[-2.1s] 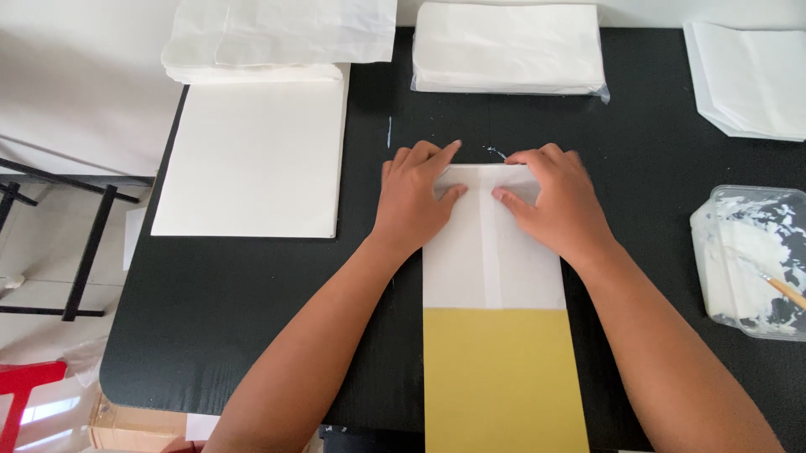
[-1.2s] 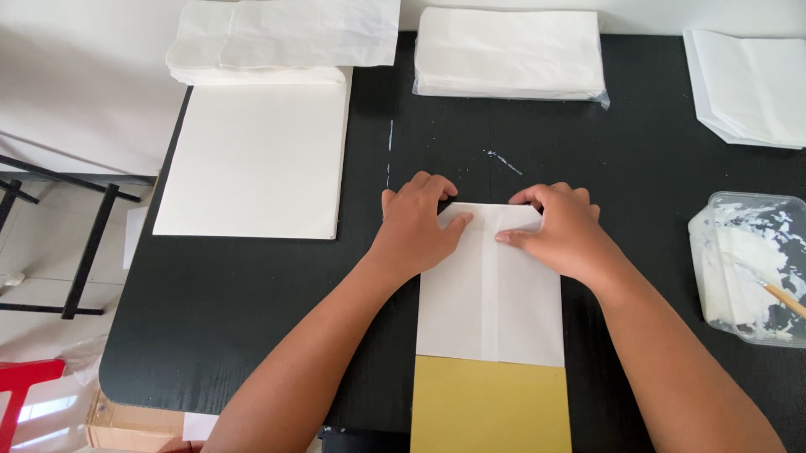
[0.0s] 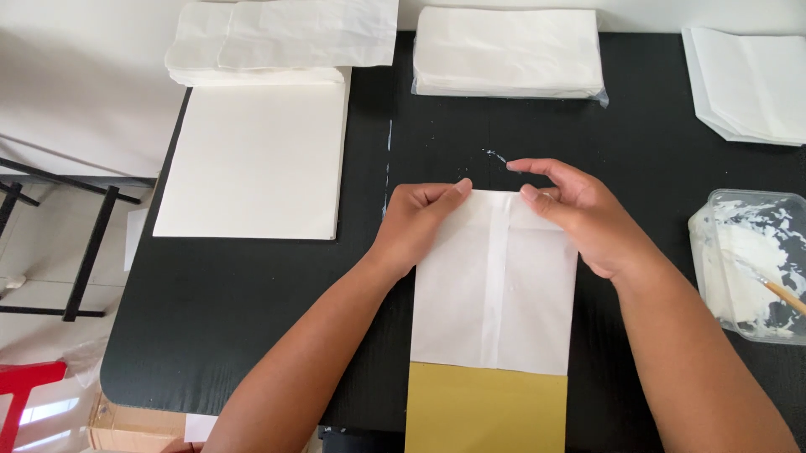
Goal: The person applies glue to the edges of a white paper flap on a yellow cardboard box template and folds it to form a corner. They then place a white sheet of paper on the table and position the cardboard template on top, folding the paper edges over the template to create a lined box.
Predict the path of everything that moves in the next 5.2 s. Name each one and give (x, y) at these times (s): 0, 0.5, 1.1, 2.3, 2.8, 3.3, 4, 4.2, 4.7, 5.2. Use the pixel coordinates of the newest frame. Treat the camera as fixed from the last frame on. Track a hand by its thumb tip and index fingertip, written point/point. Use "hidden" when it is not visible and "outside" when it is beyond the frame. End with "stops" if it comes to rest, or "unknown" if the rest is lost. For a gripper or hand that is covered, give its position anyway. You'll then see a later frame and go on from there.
white paper bag: (495, 279) (674, 97) (570, 71) (555, 80) (598, 67) outside (626, 118) (479, 140) (439, 135) (552, 137)
yellow cardboard template: (487, 393) (448, 121) (342, 53) (314, 57) (341, 47) (394, 139) (495, 206) (494, 293) stops
left hand: (463, 190)/(469, 203) (448, 281)/(451, 180) (347, 150)/(374, 132) (302, 134)/(322, 107) (279, 129)/(316, 126) (295, 130)/(305, 117) (409, 176)/(404, 110) (429, 217)/(470, 187) (388, 217)/(458, 164) (471, 203)/(424, 152)
right hand: (526, 201)/(518, 170) (792, 104)/(795, 93) (695, 112)/(697, 111) (671, 125)/(678, 128) (703, 132)/(713, 92) outside (616, 242)/(653, 182) (480, 228)/(497, 242) (533, 232)/(529, 156) (594, 177)/(482, 183)

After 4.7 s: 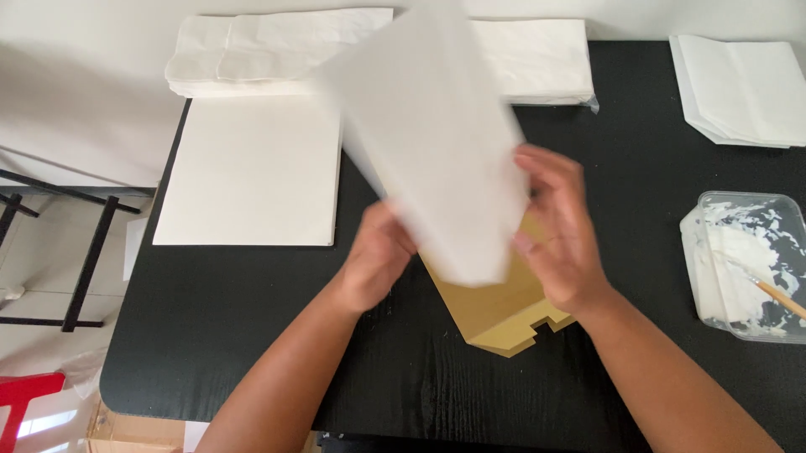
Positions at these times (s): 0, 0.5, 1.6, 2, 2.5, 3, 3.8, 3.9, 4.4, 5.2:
white paper bag: (431, 145) (539, 144) (481, 136) (481, 161) (477, 173) (478, 160) (583, 68) (657, 51) outside (743, 82)
left hand: (381, 225)/(450, 172) (463, 210)/(417, 160) (452, 212)/(452, 212) (443, 202)/(443, 211) (461, 217)/(455, 225) (470, 220)/(457, 216) (454, 218)/(440, 173) (452, 218)/(443, 178) (475, 237)/(475, 202) (431, 207)/(432, 175)
right hand: (525, 238)/(519, 163) (582, 183)/(474, 190) (531, 221)/(514, 216) (520, 234)/(507, 208) (496, 238)/(502, 184) (533, 234)/(506, 186) (614, 158)/(624, 128) (690, 132)/(703, 103) outside (694, 119)/(711, 117)

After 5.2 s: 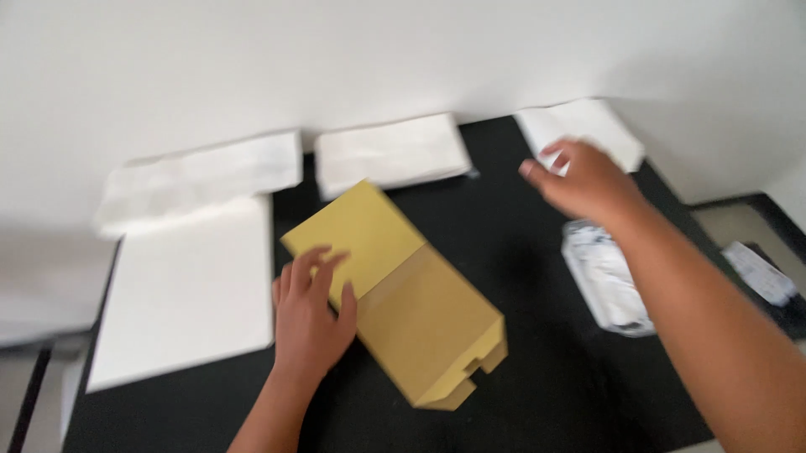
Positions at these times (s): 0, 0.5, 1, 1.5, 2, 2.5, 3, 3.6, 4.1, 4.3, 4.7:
yellow cardboard template: (397, 292) (381, 285) (352, 234) (435, 302) (436, 311) (434, 286) stops
white paper sheet: (186, 289) (186, 289) (186, 289) (186, 289) (186, 289) (186, 289) (176, 284) (175, 282) (179, 281) (196, 284) (218, 269)
left hand: (348, 286)/(343, 259) (318, 264)/(266, 245) (279, 304)/(260, 288) outside/(420, 405) (265, 353)/(235, 289) (235, 323)/(243, 291) (219, 312)/(198, 278) (209, 307)/(191, 282) (209, 301)/(177, 277) (198, 273)/(162, 235) (196, 220)/(201, 173)
right hand: (526, 173)/(544, 167) (419, 327)/(428, 254) (498, 237)/(516, 216) (456, 276)/(450, 251) (449, 286)/(469, 236) (425, 292)/(420, 266) (250, 318)/(242, 293) (225, 310)/(216, 283) (230, 284)/(215, 279) (234, 278)/(227, 275) (250, 276)/(240, 274)

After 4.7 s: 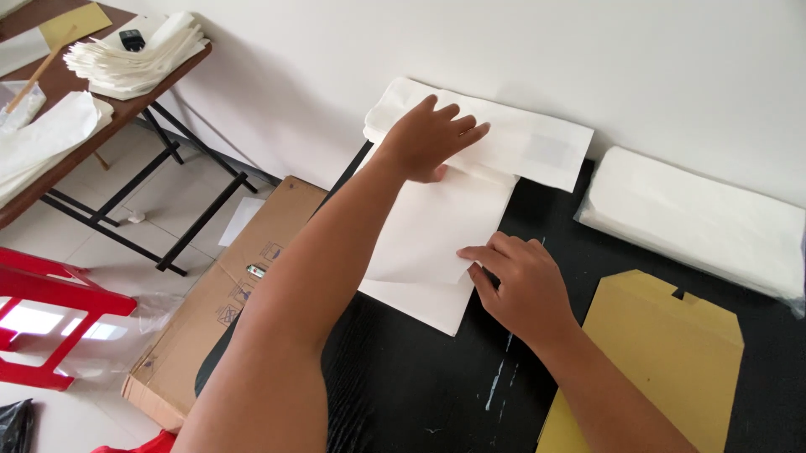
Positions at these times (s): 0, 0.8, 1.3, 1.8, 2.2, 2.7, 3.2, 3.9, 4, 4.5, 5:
yellow cardboard template: (652, 384) (652, 384) (652, 384) (652, 384) (652, 384) (652, 384) (652, 384) (652, 384) (613, 450) outside outside
white paper sheet: (431, 226) (430, 225) (428, 222) (455, 199) (638, 353) outside (714, 327) (751, 318) (767, 332) (787, 335) (719, 307)
stack of creased white paper strips: (479, 132) (478, 121) (476, 127) (474, 111) (480, 151) stops
left hand: (440, 170)/(477, 131) (440, 157)/(437, 155) (429, 137)/(473, 99) (434, 118)/(460, 95) (442, 172)/(468, 117) outside/(605, 331) (637, 365)/(613, 316) outside outside outside outside
right hand: (473, 265)/(465, 258) (481, 265)/(467, 257) (483, 263)/(466, 253) (566, 245)/(540, 224) (775, 251)/(770, 236) outside outside outside outside outside outside

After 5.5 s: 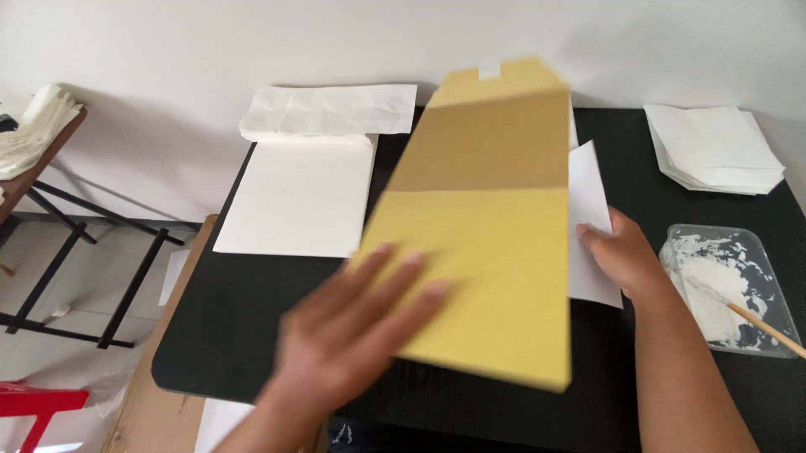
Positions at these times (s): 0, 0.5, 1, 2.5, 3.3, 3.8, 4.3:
yellow cardboard template: (472, 214) (501, 267) (496, 291) (491, 294) (494, 291) (497, 292) (501, 295)
white paper sheet: (586, 220) (497, 229) (496, 247) (502, 235) (496, 226) stops
left hand: (399, 317)/(435, 286) (472, 349)/(504, 329) (493, 429)/(487, 332) (440, 239)/(440, 208) (439, 226)/(441, 198) (447, 240)/(441, 200) (515, 438)/(553, 340)
right hand: (585, 225)/(576, 218) (593, 225)/(602, 212) (587, 225)/(605, 206) (525, 259)/(524, 217) (504, 236)/(517, 198) (550, 217)/(564, 185) (553, 221)/(574, 191)

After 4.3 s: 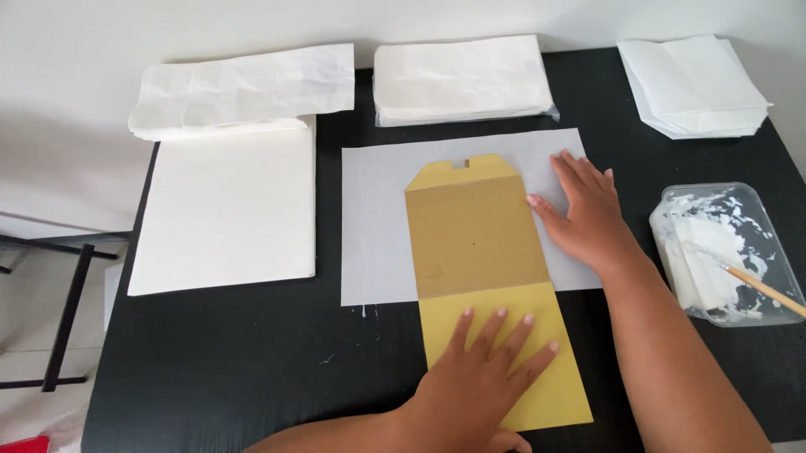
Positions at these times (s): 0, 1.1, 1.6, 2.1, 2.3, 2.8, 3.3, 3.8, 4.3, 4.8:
left hand: outside/(553, 347) outside/(555, 368) outside/(555, 367) outside/(555, 368) outside/(554, 367) outside/(552, 368) (536, 452)/(551, 355) (495, 317)/(475, 240) stops
right hand: (535, 198)/(553, 158) (538, 197)/(553, 159) (538, 197)/(553, 158) (537, 197)/(553, 159) (537, 197)/(553, 159) (538, 197)/(553, 159) (536, 197)/(553, 159) (546, 197)/(574, 158) (545, 198)/(572, 160) (548, 189)/(574, 153)

